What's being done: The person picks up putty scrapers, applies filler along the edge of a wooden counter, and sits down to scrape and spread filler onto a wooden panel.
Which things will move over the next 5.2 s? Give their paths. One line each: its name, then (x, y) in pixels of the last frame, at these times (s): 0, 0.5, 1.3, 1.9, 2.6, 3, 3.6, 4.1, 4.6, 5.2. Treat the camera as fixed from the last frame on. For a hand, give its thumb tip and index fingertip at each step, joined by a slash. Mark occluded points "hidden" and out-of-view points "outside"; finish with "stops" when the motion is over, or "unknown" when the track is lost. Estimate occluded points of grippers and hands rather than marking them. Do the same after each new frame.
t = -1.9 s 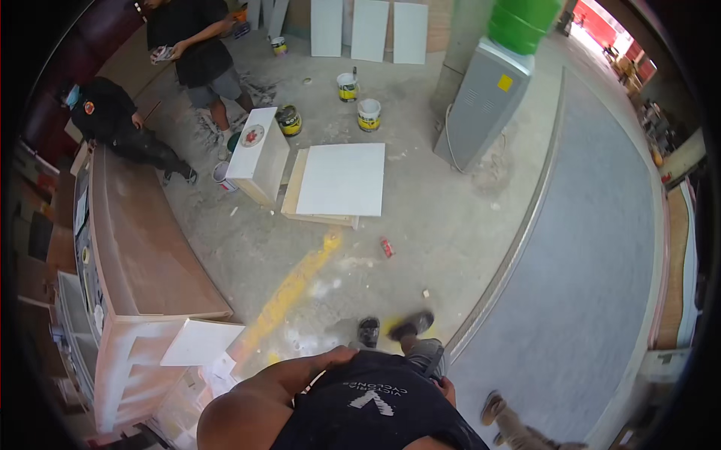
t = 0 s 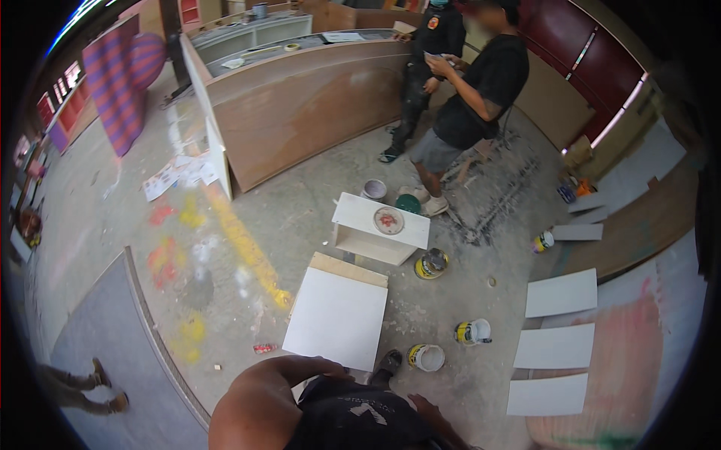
left hand: (354, 386)/(347, 379) (372, 340)/(371, 349) outside/(437, 448) (398, 419)/(409, 411) outside outside (335, 363)/(331, 352) (303, 365)/(298, 370) (362, 347)/(356, 353) (402, 358)/(398, 367)
right hand: (408, 413)/(414, 400) (428, 351)/(422, 341) (484, 394)/(462, 373) (427, 424)/(418, 402) (442, 422)/(441, 397) (431, 419)/(426, 394) (445, 396)/(447, 382) (429, 393)/(431, 390) (455, 320)/(453, 323) (449, 282)/(453, 279)

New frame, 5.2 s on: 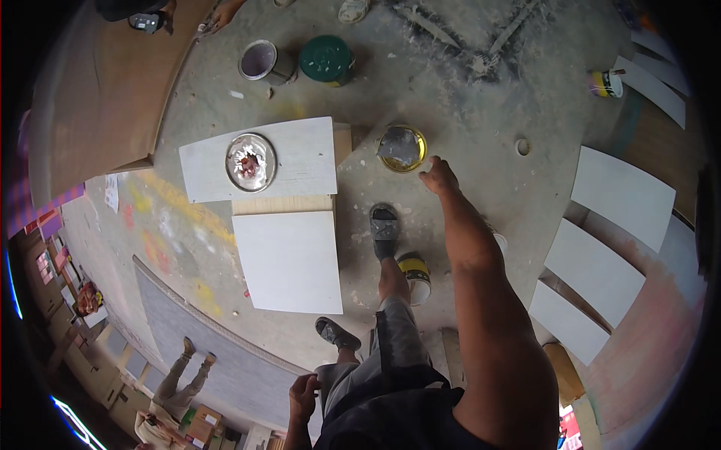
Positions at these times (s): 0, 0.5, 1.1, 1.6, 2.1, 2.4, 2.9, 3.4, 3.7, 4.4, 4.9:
plain dark metal scraper blade: (399, 146) (388, 142) (401, 150) (360, 243) (263, 446) outside outside outside outside outside outside
metal scraper with pale grip strip: hidden hidden (395, 161) (358, 238) (271, 412) (255, 433) (232, 423) (229, 413) (250, 423) (258, 422) (247, 419)
left hand: (312, 378)/(316, 378) (336, 395)/(341, 397) (338, 378)/(345, 379) (330, 356)/(334, 350) (290, 432)/(264, 391) (266, 449)/(242, 415) (223, 432)/(217, 408) (215, 421)/(217, 399) (239, 431)/(237, 409) (251, 430)/(245, 409) (246, 426)/(237, 412)
right hand: (419, 174)/(430, 160) (401, 158)/(408, 125) (402, 160)/(414, 146) (389, 232)/(385, 225) (286, 406)/(278, 395) (276, 422)/(266, 409) (255, 440)/(231, 437) (254, 444)/(226, 438) (257, 440)/(238, 436) (260, 435)/(244, 431) (261, 429)/(249, 423)

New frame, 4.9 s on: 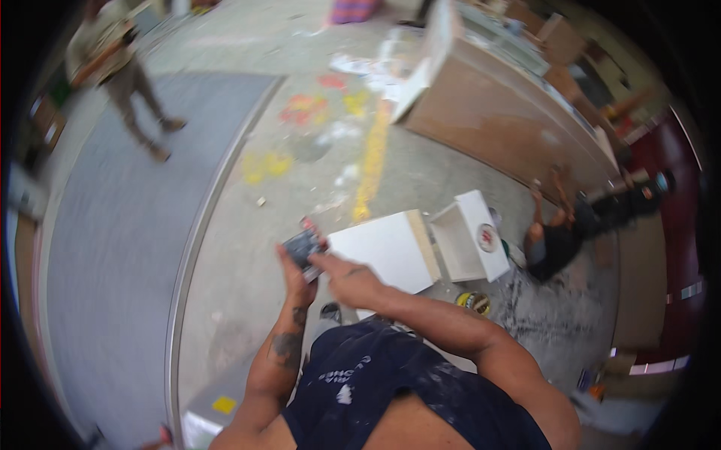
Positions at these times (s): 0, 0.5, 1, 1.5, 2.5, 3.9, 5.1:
plain dark metal scraper blade: (317, 247) (369, 258) (416, 284) (431, 278) (431, 230) (316, 211) (380, 193)
metal scraper with pale grip strip: (302, 252) (344, 262) (386, 268) (428, 255) (425, 240) (309, 205) (256, 156)
left hand: (273, 247)/(312, 237) (325, 232)/(362, 252) (360, 229)/(393, 265) (421, 234)/(440, 241) (432, 228)/(428, 210) (289, 191)/(318, 189) (251, 141)/(263, 146)
right hand: (334, 279)/(315, 257) (378, 267)/(367, 253) (419, 284)/(408, 275) (438, 273)/(427, 262) (436, 269)/(433, 245) (331, 227)/(317, 207) (380, 190)/(381, 187)

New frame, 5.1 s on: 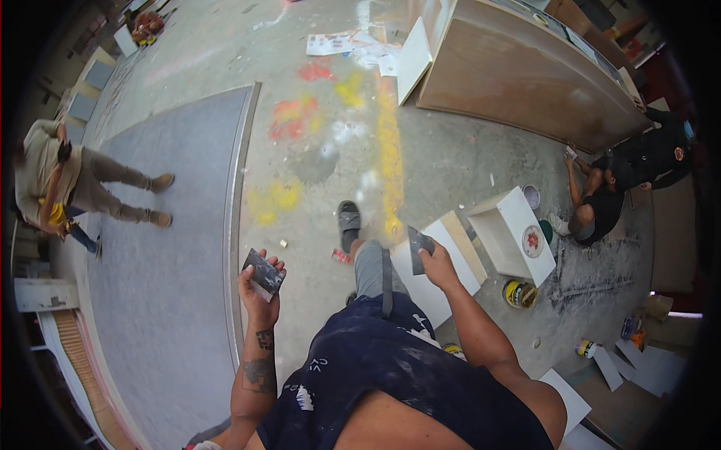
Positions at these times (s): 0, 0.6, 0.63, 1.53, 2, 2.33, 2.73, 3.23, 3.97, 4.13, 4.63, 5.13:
plain dark metal scraper blade: (420, 250) (456, 116) (460, 109) (477, 40) (466, 12) (439, 15) (393, 13) outside outside outside outside outside
metal scraper with pale grip strip: (263, 276) (353, 74) (357, 68) (439, 7) (448, 13) (401, 7) (345, 18) (311, 10) outside outside outside outside
left hand: (248, 267)/(265, 251) (355, 68)/(359, 72) (359, 61)/(364, 66) outside/(437, 12) (440, 9)/(444, 18) (395, 2)/(401, 12) (337, 15)/(345, 24) (304, 7)/(312, 11) outside outside outside outside
right hand: (420, 250)/(419, 238) (454, 117)/(452, 114) (459, 110)/(457, 108) (475, 38)/(478, 39) (465, 15)/(463, 10) (442, 13)/(438, 12) (399, 13)/(391, 10) outside outside outside outside outside

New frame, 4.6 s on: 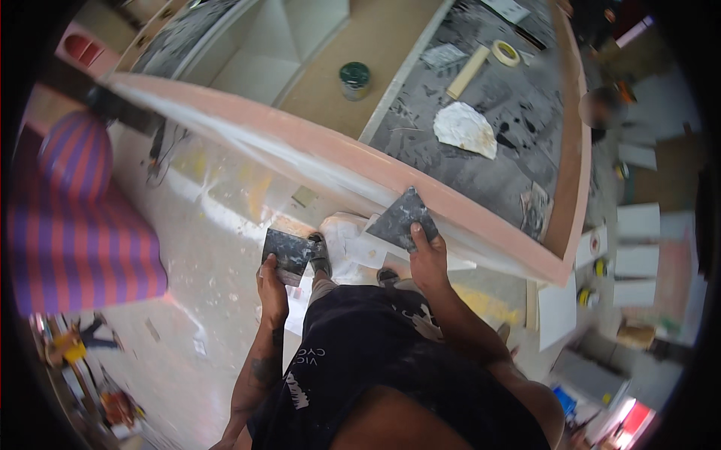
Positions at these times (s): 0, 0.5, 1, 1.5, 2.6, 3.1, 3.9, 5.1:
plain dark metal scraper blade: (403, 222) (364, 236) (442, 253) (436, 239) (438, 228) (379, 211) (385, 211) (337, 195)
metal scraper with pale grip strip: (286, 256) (268, 206) (290, 214) (276, 233) (281, 226) (278, 223) (266, 200) (268, 196)
left hand: (267, 258)/(282, 259) (253, 199)/(271, 202) (276, 203)/(290, 207) (259, 226)/(277, 227) (265, 218)/(282, 222) (261, 215)/(278, 219) (248, 195)/(266, 198) (248, 193)/(263, 197)
right hand: (414, 225)/(408, 216) (365, 239)/(364, 232) (449, 262)/(448, 248) (451, 245)/(450, 233) (446, 234)/(443, 219) (384, 219)/(385, 205) (389, 218)/(387, 209) (340, 209)/(343, 193)

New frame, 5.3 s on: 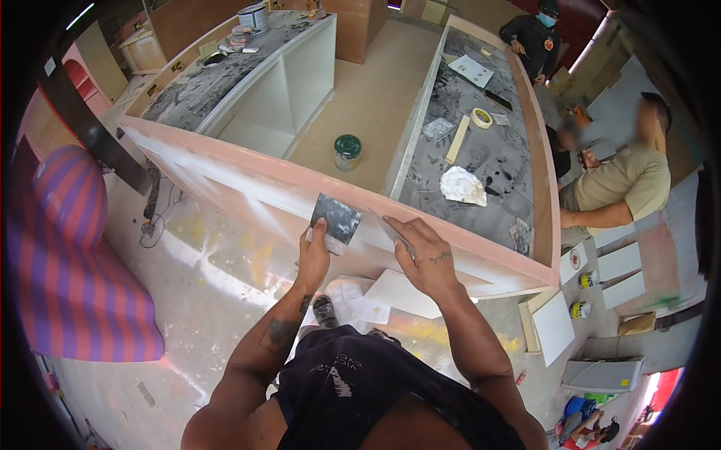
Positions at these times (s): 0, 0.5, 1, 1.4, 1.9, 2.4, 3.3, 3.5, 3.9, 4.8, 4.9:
plain dark metal scraper blade: (391, 232) (379, 210) (378, 206) (379, 208) (376, 207) (377, 209) (418, 337) (436, 344) (414, 403) outside outside
metal scraper with pale grip strip: (335, 223) (355, 208) (358, 211) (358, 210) (355, 209) (352, 211) (389, 289) (403, 301) (401, 332) (448, 402) (440, 397)
left hand: (321, 219)/(334, 229) (336, 205)/(363, 220) (344, 207)/(368, 226) (344, 206)/(367, 226) (345, 205)/(366, 226) (340, 206)/(362, 225) (385, 286)/(381, 300) (407, 305)/(398, 310) (400, 339)/(394, 340) (446, 405)/(435, 400) (438, 400)/(428, 393)
right hand: (401, 243)/(393, 221) (398, 228)/(380, 213) (396, 217)/(377, 211) (398, 218)/(379, 213) (397, 216)/(378, 213) (391, 223)/(376, 215) (421, 341)/(421, 327) (440, 346)/(442, 335) (424, 403)/(426, 394) outside outside

